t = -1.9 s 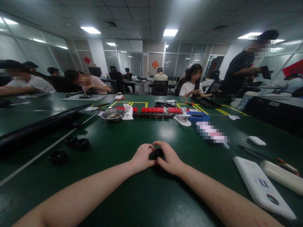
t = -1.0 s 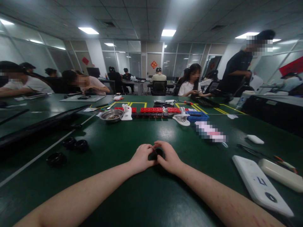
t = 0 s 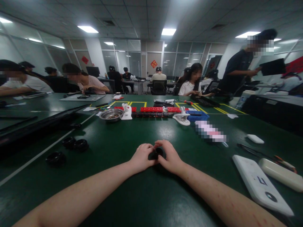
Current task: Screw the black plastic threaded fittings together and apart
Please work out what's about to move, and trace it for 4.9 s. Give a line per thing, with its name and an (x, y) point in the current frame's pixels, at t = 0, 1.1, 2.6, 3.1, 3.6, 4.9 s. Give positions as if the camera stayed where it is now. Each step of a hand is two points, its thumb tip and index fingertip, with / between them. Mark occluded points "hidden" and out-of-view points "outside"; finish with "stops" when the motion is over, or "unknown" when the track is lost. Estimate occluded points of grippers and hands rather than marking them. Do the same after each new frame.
right hand: (160, 155)/(155, 144) (159, 153)/(156, 142) (155, 155)/(155, 150) (156, 153)/(156, 145) (157, 151)/(159, 141) (155, 160)/(153, 145)

